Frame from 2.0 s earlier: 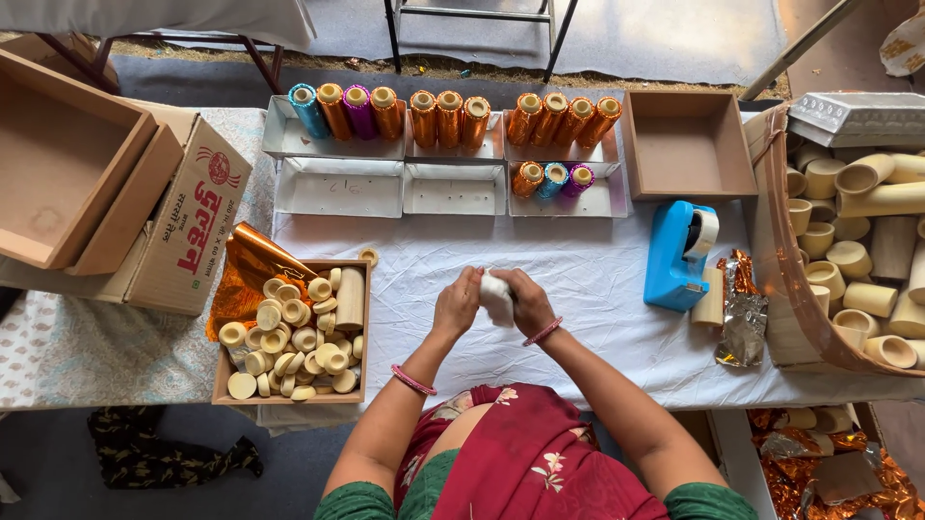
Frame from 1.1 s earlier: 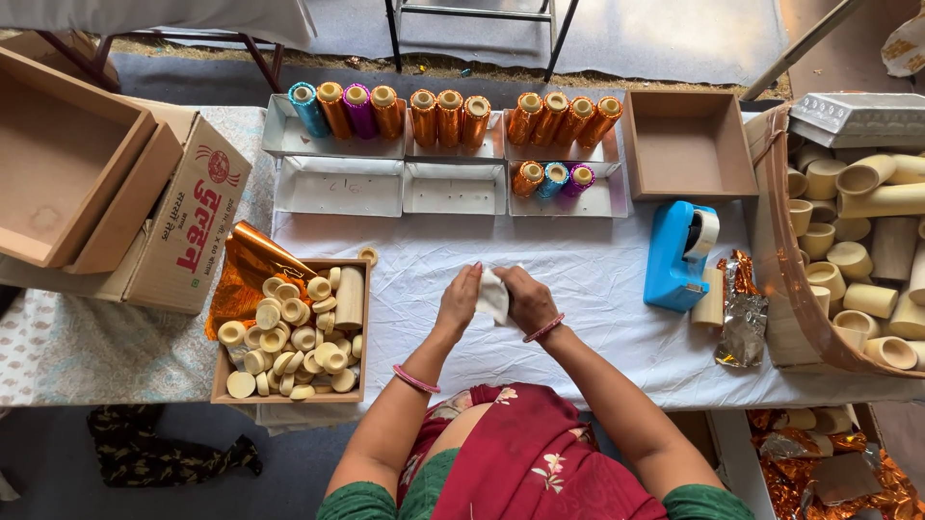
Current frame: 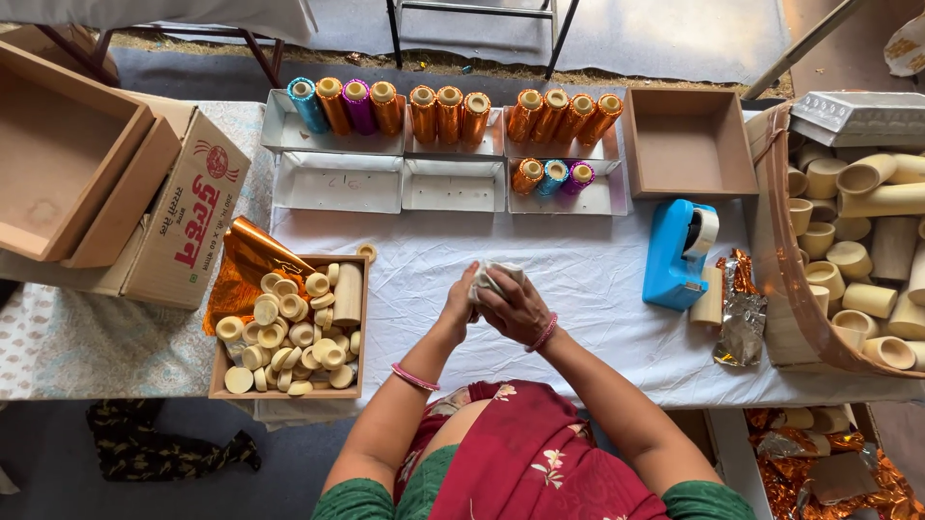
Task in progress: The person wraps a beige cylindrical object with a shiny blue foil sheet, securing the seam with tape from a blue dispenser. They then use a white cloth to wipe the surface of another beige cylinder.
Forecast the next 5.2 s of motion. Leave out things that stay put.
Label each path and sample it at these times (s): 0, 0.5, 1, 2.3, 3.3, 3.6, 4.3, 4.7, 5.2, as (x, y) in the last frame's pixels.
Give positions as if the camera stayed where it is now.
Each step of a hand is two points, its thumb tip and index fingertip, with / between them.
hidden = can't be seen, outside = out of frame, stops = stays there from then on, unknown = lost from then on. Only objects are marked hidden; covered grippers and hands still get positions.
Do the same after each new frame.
white cloth: (494, 280) (493, 282) (501, 271) (508, 276) (499, 281) (521, 294) (517, 266) (506, 240) (510, 241)
short beige wooden cylinder: hidden hidden hidden hidden hidden (500, 283) (496, 262) (487, 258) (492, 253)
left hand: (465, 261)/(476, 292) (476, 261)/(489, 285) (480, 264)/(484, 274) (492, 265)/(499, 275) (477, 265)/(491, 277) (511, 297)/(504, 269) (503, 270)/(494, 256) (501, 271)/(487, 236) (490, 251)/(484, 255)
right hand: (481, 300)/(482, 279) (481, 307)/(484, 292) (486, 288)/(495, 265) (494, 292)/(500, 271) (485, 305)/(485, 292) (514, 257)/(505, 272) (535, 246)/(520, 244) (514, 240)/(516, 223) (499, 264)/(501, 239)

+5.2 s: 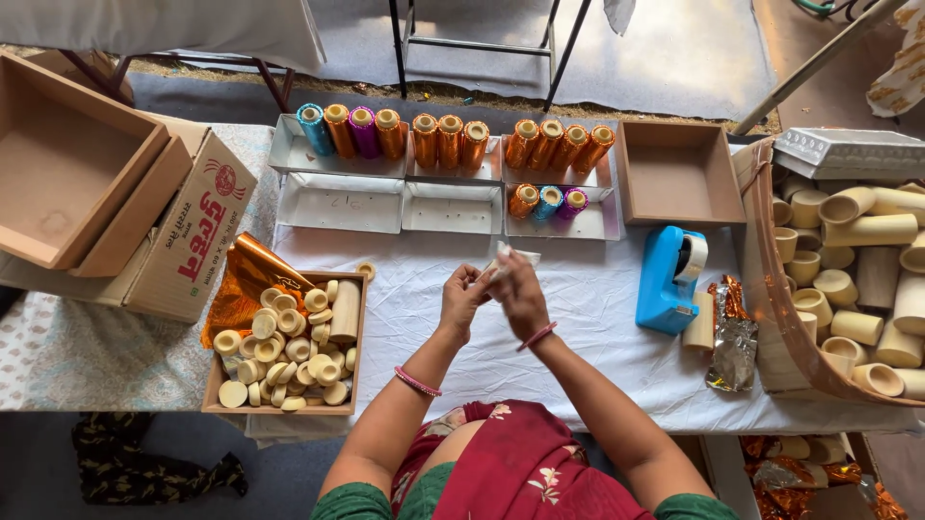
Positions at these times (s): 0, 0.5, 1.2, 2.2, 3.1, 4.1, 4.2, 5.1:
white cloth: (506, 261) (503, 280) (501, 297) (490, 316) (514, 334) (532, 315) (531, 311) (518, 323)
short beige wooden cylinder: (489, 274) (494, 270) (491, 274) (488, 272) (502, 298) (527, 290) (525, 288) (518, 288)
left hand: (487, 272)/(481, 275) (481, 272)/(471, 260) (495, 283)/(487, 266) (502, 284)/(484, 267) (493, 278)/(491, 290) (539, 305)/(523, 281) (533, 292)/(517, 277) (530, 291)/(515, 272)
right hand: (495, 284)/(498, 260) (511, 282)/(504, 255) (514, 264)/(499, 265) (516, 271)/(490, 272) (510, 305)/(507, 288) (553, 283)/(536, 280) (544, 283)/(532, 285) (542, 283)/(528, 283)

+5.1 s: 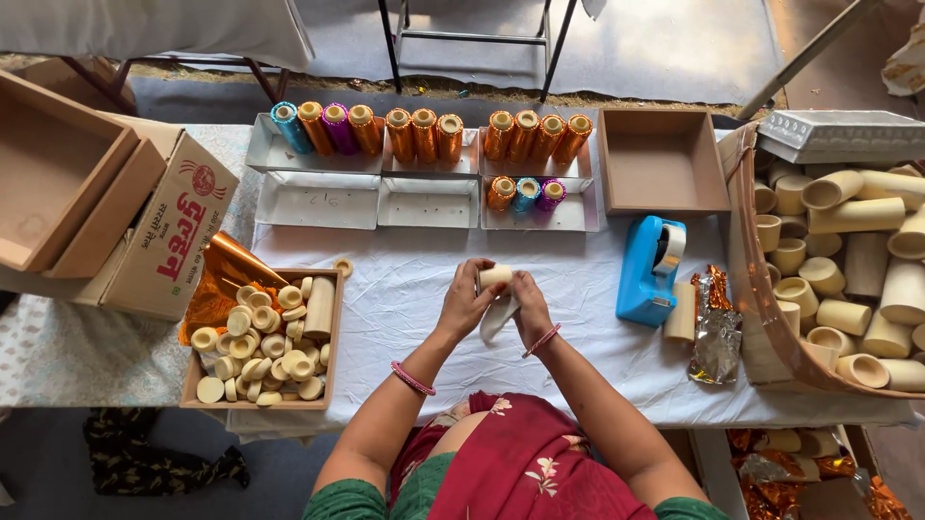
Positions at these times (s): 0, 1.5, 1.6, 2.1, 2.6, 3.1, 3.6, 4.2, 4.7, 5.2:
white cloth: (497, 312) (508, 311) (509, 314) (504, 294) (501, 255) (486, 259) (486, 255) (470, 272) (467, 271) (485, 272)
short beige wooden cylinder: (494, 277) (481, 291) (480, 298) (491, 283) (476, 272) (469, 284) (469, 285) (460, 285) (467, 290) (475, 294)
left hand: (503, 279)/(489, 261) (478, 269)/(481, 271) (478, 275)/(474, 277) (480, 282)/(479, 284) (472, 273)/(470, 261) (485, 295)/(464, 277) (486, 296)/(474, 267) (472, 287)/(469, 273) (469, 277)/(473, 282) (460, 271)/(470, 284)
right hand: (521, 272)/(508, 272) (493, 296)/(495, 289) (494, 295)/(496, 296) (504, 272)/(492, 270) (489, 273)/(493, 245) (485, 275)/(488, 247) (479, 269)/(475, 242) (473, 278)/(463, 266) (465, 292)/(464, 274) (485, 289)/(485, 279)

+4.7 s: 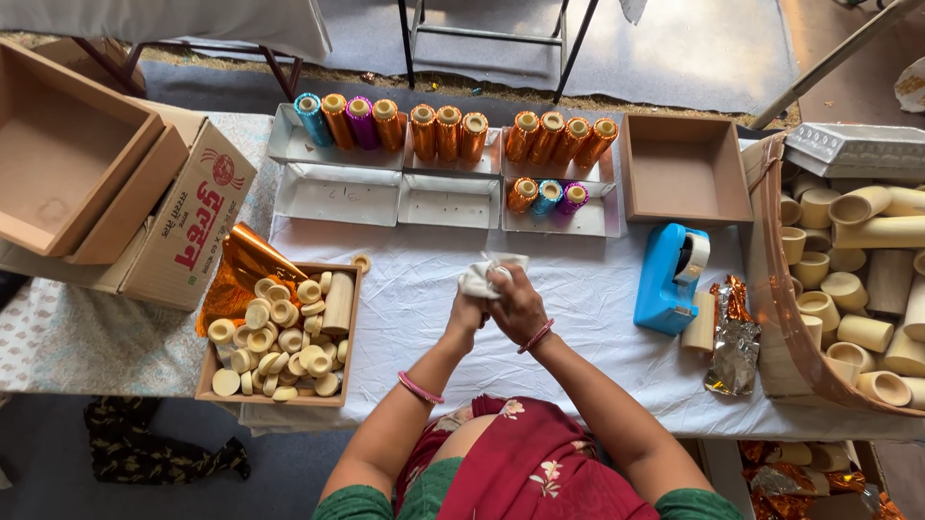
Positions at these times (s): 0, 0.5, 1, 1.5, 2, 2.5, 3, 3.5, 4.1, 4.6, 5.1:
white cloth: (486, 276) (504, 277) (507, 316) (500, 278) (505, 272) (508, 268) (505, 296) (507, 299) (508, 283) (503, 288) (499, 281)
left hand: (484, 282)/(487, 287) (476, 275)/(484, 289) (473, 270)/(476, 281) (473, 273)/(484, 284) (477, 268)/(485, 283) (480, 272)/(485, 288) (476, 269)/(479, 285) (481, 271)/(480, 273) (470, 262)/(476, 279) (466, 275)/(477, 283) (471, 275)/(484, 288)
right hand: (482, 297)/(482, 279) (504, 295)/(504, 284) (500, 294)/(492, 277) (494, 297)/(489, 282) (497, 291)/(489, 279) (503, 291)/(491, 280) (500, 294)/(492, 277) (505, 290)/(495, 276) (498, 302)/(493, 288) (495, 294)/(481, 276) (494, 301)/(480, 293)

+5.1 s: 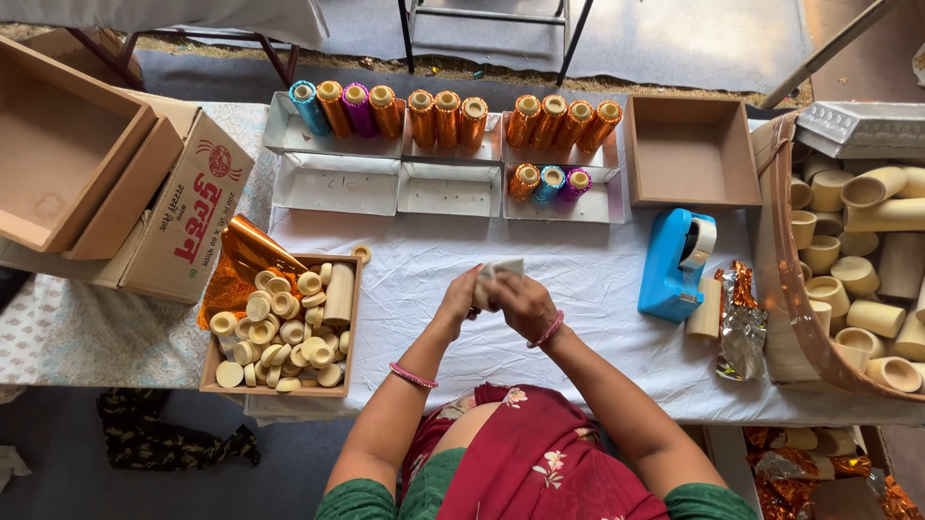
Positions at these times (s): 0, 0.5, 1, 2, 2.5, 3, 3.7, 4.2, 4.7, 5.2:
white cloth: (502, 273) (505, 272) (510, 272) (512, 270) (494, 275) (511, 267) (517, 274) (550, 282) (548, 294) (539, 297)
left hand: (474, 267)/(487, 280) (478, 266)/(489, 279) (481, 269)/(491, 280) (477, 264)/(490, 282) (469, 260)/(474, 270) (486, 272)/(484, 260) (502, 286)/(494, 265) (516, 298)/(513, 270) outside outside
right hand: (497, 293)/(482, 285) (495, 289)/(492, 279) (502, 288)/(495, 279) (505, 290)/(498, 277) (497, 295)/(492, 281) (525, 271)/(515, 253) (491, 285)/(495, 259) (505, 287)/(505, 261) (517, 301)/(509, 275) (515, 302)/(500, 287)

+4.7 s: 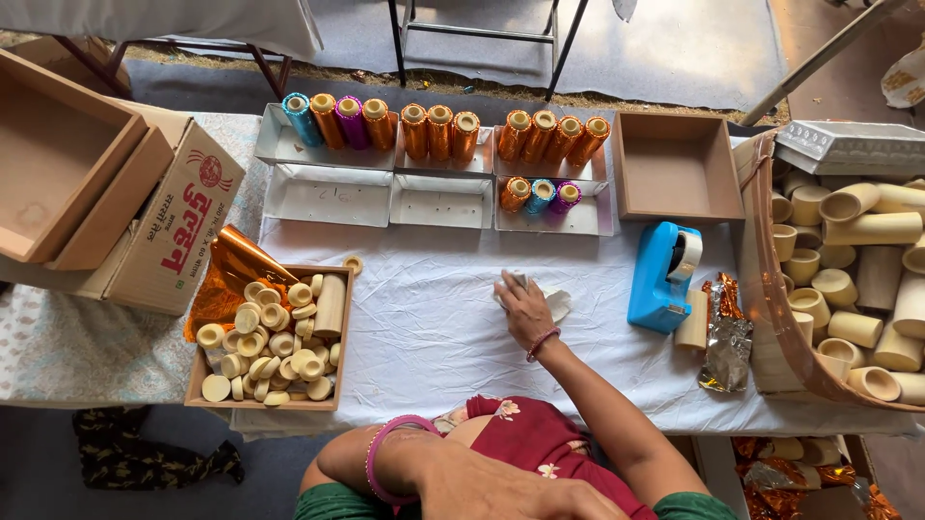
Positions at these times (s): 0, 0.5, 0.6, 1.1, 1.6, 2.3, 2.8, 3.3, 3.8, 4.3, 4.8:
white cloth: (541, 299) (532, 302) (529, 297) (521, 270) (504, 263) (493, 284) (495, 298) (501, 299) (506, 309) (480, 316) (495, 273)
left hand: outside outside outside (510, 312)/(508, 253) (502, 288)/(497, 272) (478, 271)/(484, 271) (492, 280)/(474, 261) (475, 265)/(472, 280) (480, 266)/(475, 264) (480, 265)/(465, 259) (451, 256)/(462, 274)
right hand: (509, 306)/(501, 280) (507, 307)/(493, 292) (505, 306)/(504, 274) (512, 268)/(506, 250) (494, 276)/(498, 241) (491, 290)/(483, 272) (507, 271)/(499, 274) (506, 285)/(492, 267) (500, 289)/(492, 273) (496, 281)/(487, 279) (500, 299)/(493, 280)

